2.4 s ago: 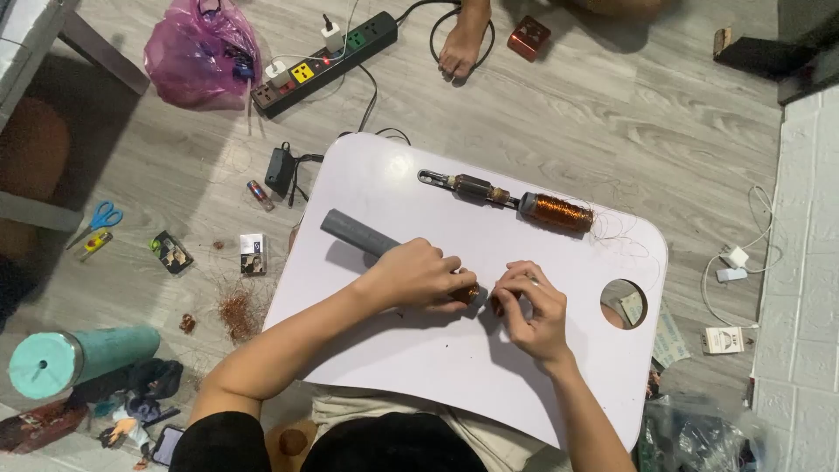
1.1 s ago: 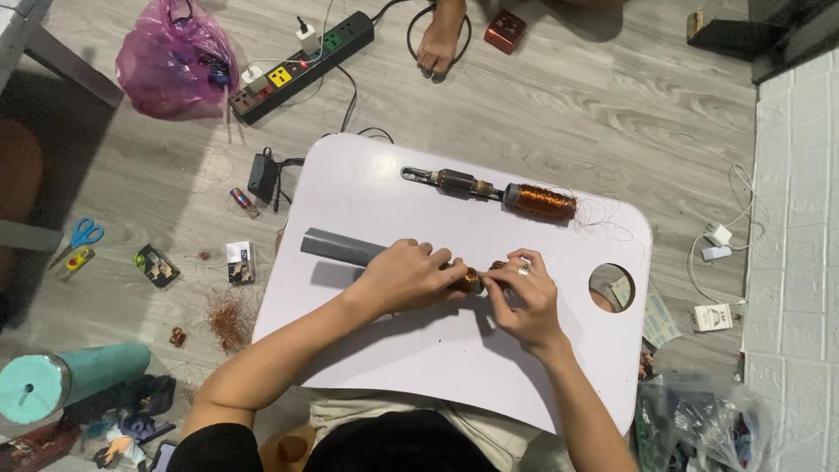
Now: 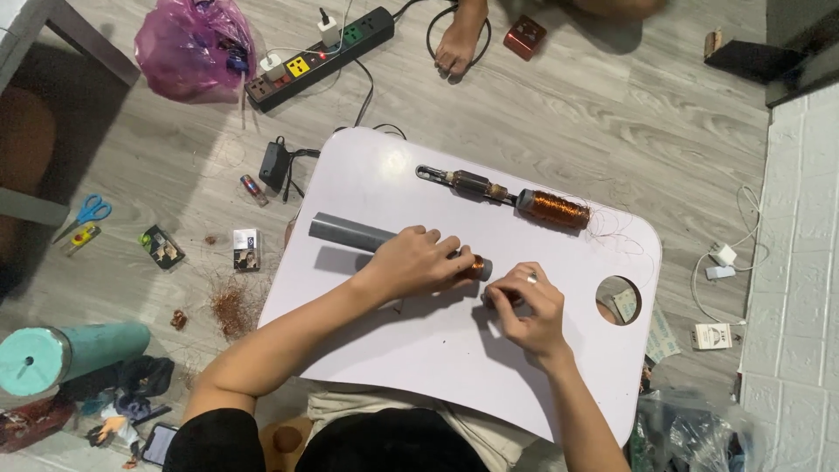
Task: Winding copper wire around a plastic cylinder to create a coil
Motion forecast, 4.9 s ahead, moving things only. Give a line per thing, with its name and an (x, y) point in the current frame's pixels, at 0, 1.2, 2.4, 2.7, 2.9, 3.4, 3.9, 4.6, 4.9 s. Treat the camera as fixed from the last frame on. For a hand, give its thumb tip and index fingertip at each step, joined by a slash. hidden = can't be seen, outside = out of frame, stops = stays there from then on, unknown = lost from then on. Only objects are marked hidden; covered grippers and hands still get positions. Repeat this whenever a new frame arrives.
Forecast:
long gray plastic pipe with copper winding: (401, 246) (400, 244) (409, 261) (405, 252) (401, 248) (424, 271) (412, 264) (417, 263) (432, 278)
small bundle of copper wire: (492, 299) (488, 264) (493, 294) (504, 277) (475, 295) (480, 288) (485, 282) (477, 303) (479, 302)
left hand: (468, 274)/(462, 253) (465, 278)/(457, 253) (466, 320)/(464, 285) (469, 288)/(459, 257) (474, 273)/(458, 243) (483, 313)/(475, 275) (462, 324)/(476, 282) (483, 291)/(472, 260) (486, 326)/(480, 290)
right hand: (489, 284)/(487, 290) (490, 287)/(493, 295) (497, 282)/(504, 302) (489, 294)/(490, 303) (481, 292)/(483, 298) (478, 292)/(474, 294) (503, 283)/(508, 301) (483, 288)/(476, 300) (476, 299)/(470, 309)

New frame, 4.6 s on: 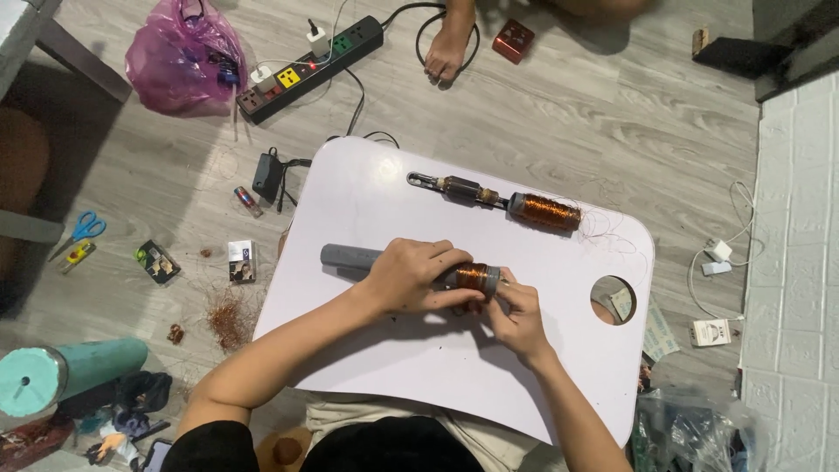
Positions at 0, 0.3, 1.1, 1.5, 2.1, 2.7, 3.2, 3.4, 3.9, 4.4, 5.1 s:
long gray plastic pipe with copper winding: (410, 267) (425, 281) (393, 252) (413, 269) (399, 260) (401, 254) (417, 278) (398, 258) (407, 262) (416, 278) (400, 255)
small bundle of copper wire: (472, 305) (474, 304) (479, 301) (493, 304) (509, 307) (486, 311) (500, 306) (501, 293) (474, 305) (488, 272) (497, 298)
left hand: (477, 293)/(466, 263) (480, 329)/(474, 293) (460, 284)/(453, 255) (475, 310)/(463, 279) (458, 316)/(450, 280) (474, 268)/(452, 240) (473, 336)/(470, 295) (458, 307)/(451, 276) (476, 286)/(466, 253) (473, 333)/(467, 293) (469, 273)/(467, 236)
right hand: (477, 290)/(471, 302) (470, 302)/(464, 312) (489, 292)/(483, 290) (476, 302)/(468, 302) (484, 284)/(478, 290) (487, 291)/(495, 280) (493, 288)/(490, 286) (485, 290)/(486, 290) (481, 291)/(482, 295) (480, 288)/(482, 286) (481, 287)/(481, 286)

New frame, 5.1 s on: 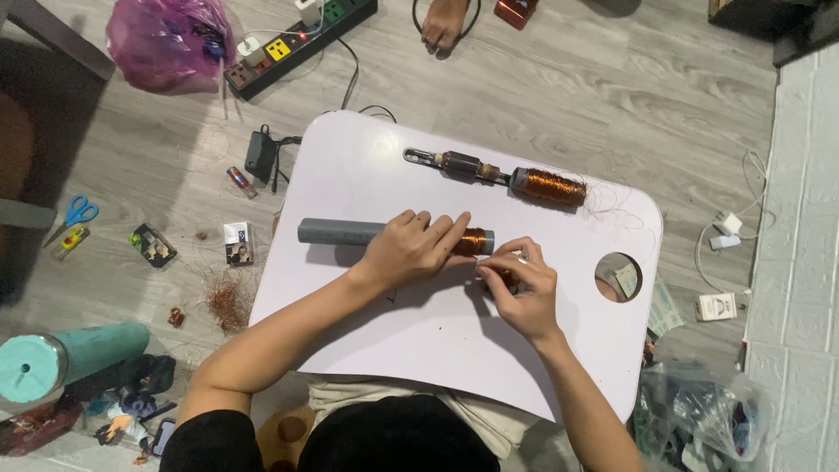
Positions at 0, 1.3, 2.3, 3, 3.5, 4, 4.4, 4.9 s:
long gray plastic pipe with copper winding: (396, 236) (397, 244) (402, 251) (387, 242) (398, 245) (411, 259) (388, 246) (402, 248)
small bundle of copper wire: (497, 279) (472, 278) (493, 246) (512, 277) (461, 286) (488, 272) (488, 286) (479, 298)
left hand: (468, 254)/(465, 216) (470, 265)/(468, 220) (464, 306)/(460, 269) (462, 273)/(453, 240) (474, 269)/(461, 233) (470, 315)/(468, 277) (455, 301)/(443, 268) (473, 271)/(461, 238)
right hand: (481, 268)/(480, 267) (479, 270)/(476, 269) (477, 262)/(478, 264) (489, 262)/(489, 266) (471, 277)/(469, 279) (486, 285)/(485, 283) (484, 284)/(492, 282) (475, 276)/(463, 279)

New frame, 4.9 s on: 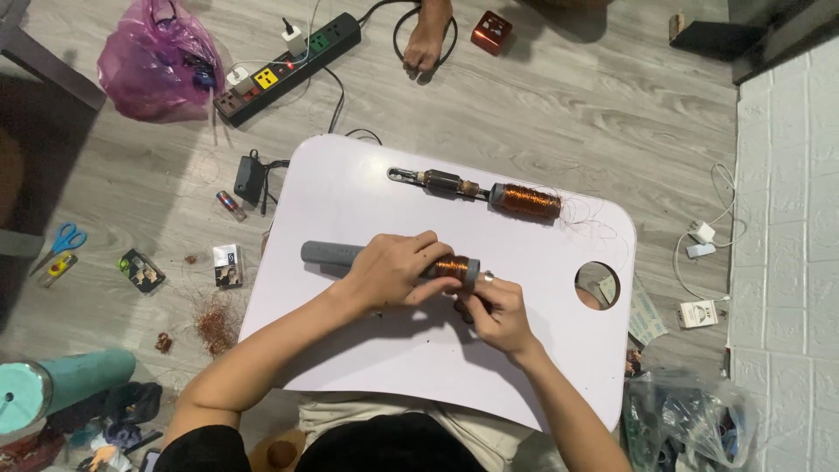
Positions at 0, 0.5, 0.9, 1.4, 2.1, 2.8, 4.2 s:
long gray plastic pipe with copper winding: (389, 264) (385, 261) (382, 258) (377, 252) (385, 269) (387, 259) (383, 254)
small bundle of copper wire: (465, 309) (472, 281) (473, 275) (467, 288) (492, 262) (501, 271) (493, 300)
left hand: (457, 283)/(446, 253) (446, 314)/(439, 279) (443, 298)/(436, 268) (453, 275)/(439, 240) (446, 329)/(438, 290) (459, 286)/(450, 244) (455, 281)/(454, 237)
right hand: (460, 289)/(449, 292) (467, 281)/(462, 292) (474, 282)/(471, 291) (465, 284)/(457, 281) (475, 274)/(469, 278) (459, 291)/(451, 293) (468, 290)/(457, 287)

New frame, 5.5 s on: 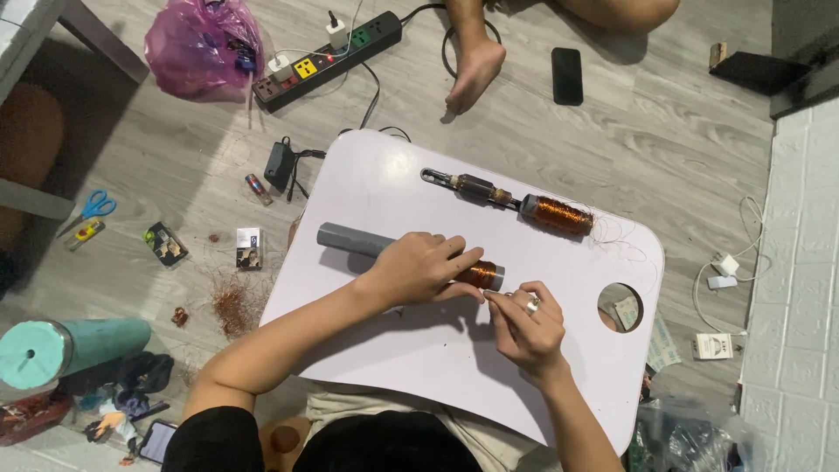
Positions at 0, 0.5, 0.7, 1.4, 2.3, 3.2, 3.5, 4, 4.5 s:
long gray plastic pipe with copper winding: (410, 256) (422, 259) (418, 262) (407, 249) (408, 261) (420, 270) (409, 259) (406, 243) (419, 263)
small bundle of copper wire: hidden (492, 311) (505, 309) (485, 313) (500, 290) (484, 282) (498, 275) (506, 295) (515, 316)
left hand: (480, 291)/(480, 249) (483, 296)/(480, 262) (475, 322)/(475, 283) (483, 275)/(469, 238) (459, 320)/(464, 286) (476, 326)/(478, 291) (457, 324)/(456, 288) (477, 272)/(474, 238) (480, 316)/(480, 278)
right hand: (494, 298)/(484, 297) (489, 281)/(480, 284) (493, 277)/(488, 275) (478, 309)/(482, 286) (493, 283)/(496, 288) (483, 300)/(485, 303) (482, 296)/(484, 296) (492, 295)/(490, 298) (504, 283)/(501, 287)

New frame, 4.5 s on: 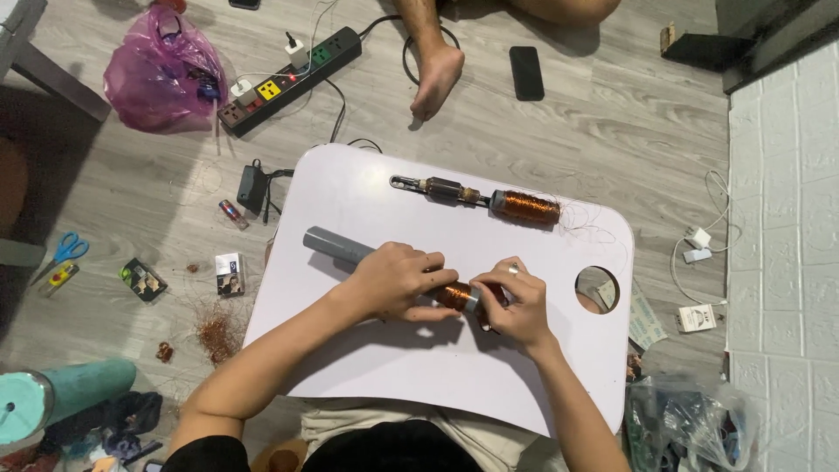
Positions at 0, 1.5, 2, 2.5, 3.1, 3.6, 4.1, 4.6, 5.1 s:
long gray plastic pipe with copper winding: (391, 267) (373, 259) (394, 279) (386, 273) (385, 264) (387, 281) (379, 266) (392, 284) (379, 263)
small bundle of copper wire: (488, 311) (464, 317) (458, 328) hidden hidden (476, 313) (467, 316) (474, 332) (454, 324)
left hand: (454, 314)/(452, 277) (447, 286)/(437, 253) (458, 323)/(455, 284) (436, 335)/(440, 303) (452, 282)/(447, 241) (447, 341)/(441, 302) (447, 285)/(445, 248) (450, 331)/(446, 298) (448, 288)/(440, 258)
right hand: (475, 280)/(473, 283) (466, 293)/(461, 296) (454, 303)/(451, 309) (462, 296)/(460, 300) (465, 299)/(454, 295) (472, 287)/(467, 287) (464, 292)/(457, 290) (468, 290)/(466, 291) (454, 302)/(451, 311)

